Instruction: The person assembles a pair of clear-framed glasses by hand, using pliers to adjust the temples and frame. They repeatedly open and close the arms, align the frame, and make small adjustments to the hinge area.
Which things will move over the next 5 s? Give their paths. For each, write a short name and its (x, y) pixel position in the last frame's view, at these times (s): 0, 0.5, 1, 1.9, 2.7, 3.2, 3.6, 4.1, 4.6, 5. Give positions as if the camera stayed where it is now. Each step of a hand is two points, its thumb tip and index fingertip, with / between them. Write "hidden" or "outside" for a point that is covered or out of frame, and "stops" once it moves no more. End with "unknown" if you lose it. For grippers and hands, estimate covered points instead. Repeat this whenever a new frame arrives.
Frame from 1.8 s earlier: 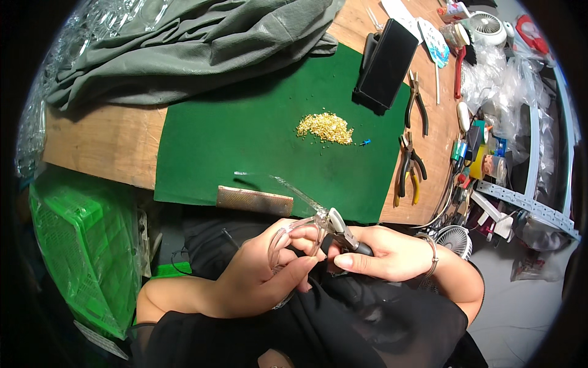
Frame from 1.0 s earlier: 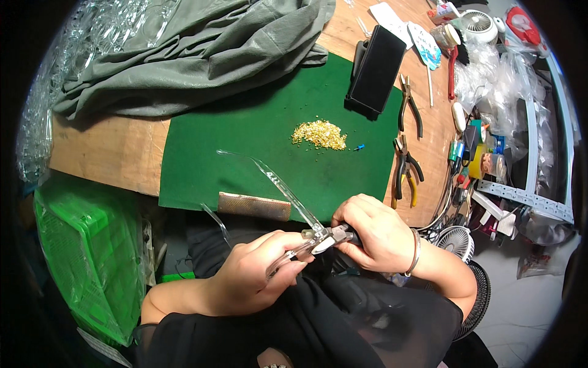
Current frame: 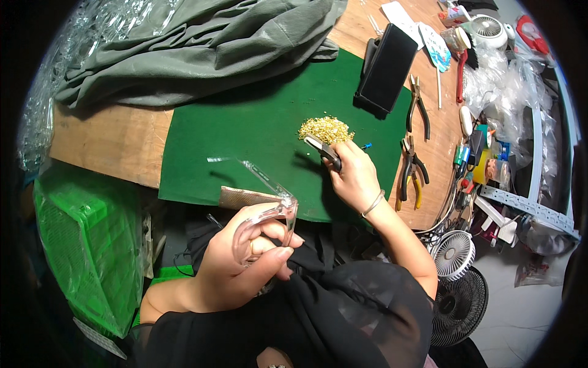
clear-framed glasses: (265, 214) (278, 213) (297, 229) (301, 237) (300, 240) (301, 239) (301, 238) (296, 240) (293, 243) (288, 240)
white-jawed pliers with black handles: (328, 154) (360, 157) (378, 244) (383, 241) (374, 254) (371, 262) (371, 263) (372, 238) (344, 245) (339, 244)
left hand: (282, 254)/(284, 206) (298, 254)/(303, 210) (312, 271)/(318, 229) (311, 276)/(322, 237) (306, 274)/(318, 238) (305, 266)/(317, 234) (305, 264)/(318, 234) (302, 276)/(316, 242) (301, 275)/(313, 249) (297, 269)/(309, 243)
right hand: (328, 161)/(332, 154) (336, 170)/(337, 169) (313, 235)/(326, 222) (321, 241)/(334, 227) (319, 243)/(331, 232) (318, 243)/(334, 236) (318, 243)/(333, 235) (327, 232)/(340, 215) (331, 257)/(337, 240) (326, 258)/(342, 249)

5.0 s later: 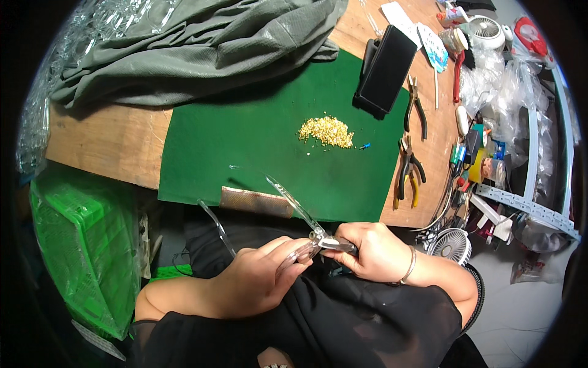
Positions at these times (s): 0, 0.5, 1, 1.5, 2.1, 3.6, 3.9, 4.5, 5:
clear-framed glasses: (290, 241) (280, 238) (286, 237) (262, 200) (261, 200) (265, 206) (266, 205) (240, 198) (253, 182)
white-jawed pliers with black handles: (340, 244) (345, 181) (341, 186) (336, 192) (334, 202) (313, 230) (311, 227) (328, 185) (308, 147)
left hand: (300, 269)/(312, 243) (298, 280)/(319, 229) (297, 297)/(316, 236) (297, 227)/(283, 219) (295, 230)/(280, 218) (279, 246)/(269, 249) (284, 241)/(264, 247) (273, 227)/(241, 230) (279, 234)/(278, 206)
right hand: (327, 258)/(343, 248) (326, 199)/(328, 179) (323, 198)/(323, 183) (319, 205)/(323, 190) (320, 208)/(321, 196) (308, 226)/(317, 211) (307, 222)/(316, 212) (329, 191)/(327, 176) (310, 159)/(315, 150)

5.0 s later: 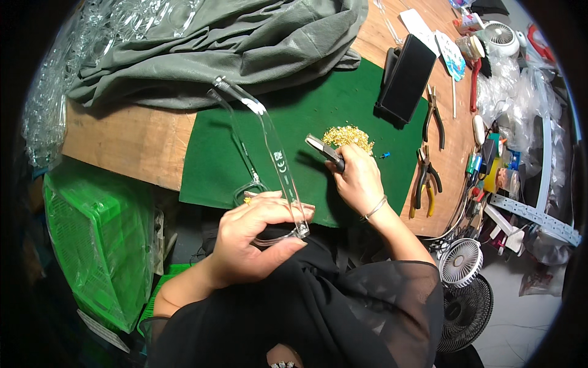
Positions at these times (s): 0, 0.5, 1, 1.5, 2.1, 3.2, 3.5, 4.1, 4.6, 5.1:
clear-framed glasses: (277, 189) (306, 194) (311, 199) (313, 203) (315, 207) (317, 212) (307, 214) stops
white-jawed pliers with black handles: (330, 154) (380, 258) (389, 259) (387, 260) (387, 263) (352, 245) (349, 252) stops
left hand: (300, 240)/(301, 213) (325, 246)/(326, 202) (328, 252)/(333, 213) (326, 256)/(334, 215) (326, 260)/(337, 215) (316, 266)/(333, 237) (310, 263)/(333, 246) (317, 261)/(339, 250) (313, 260)/(333, 246) (322, 277)/(331, 253)
right hand: (332, 165)/(336, 157) (324, 235)/(336, 229) (327, 249)/(338, 239) (326, 255)/(337, 240) (329, 261)/(332, 247) (348, 248)/(343, 228) (344, 248)/(341, 231) (340, 248)/(343, 235) (343, 249)/(343, 229) (340, 249)/(345, 234)

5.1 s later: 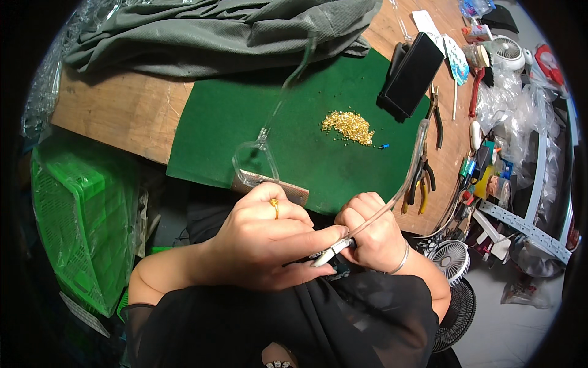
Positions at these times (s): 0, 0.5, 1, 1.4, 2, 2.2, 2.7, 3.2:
clear-framed glasses: (308, 195) (310, 181) (293, 159) (273, 144) (301, 156) (305, 161) (312, 173) (314, 175)
white-jawed pliers with black handles: (342, 245) (338, 223) (337, 172) (354, 135) (362, 141) (398, 216) (386, 244) (392, 237)
left hand: (317, 264)/(330, 239) (307, 235)/(324, 207) (308, 221)/(316, 172) (285, 198)/(282, 152) (320, 222)/(323, 169) (328, 217)/(328, 165) (330, 233)/(334, 174) (328, 235)/(335, 180)
right hand: (334, 237)/(341, 221) (335, 223)/(343, 206) (338, 181)/(342, 147) (347, 147)/(353, 141) (349, 150)/(352, 144) (346, 195)/(355, 198) (324, 224)/(336, 213) (322, 227)/(338, 213)

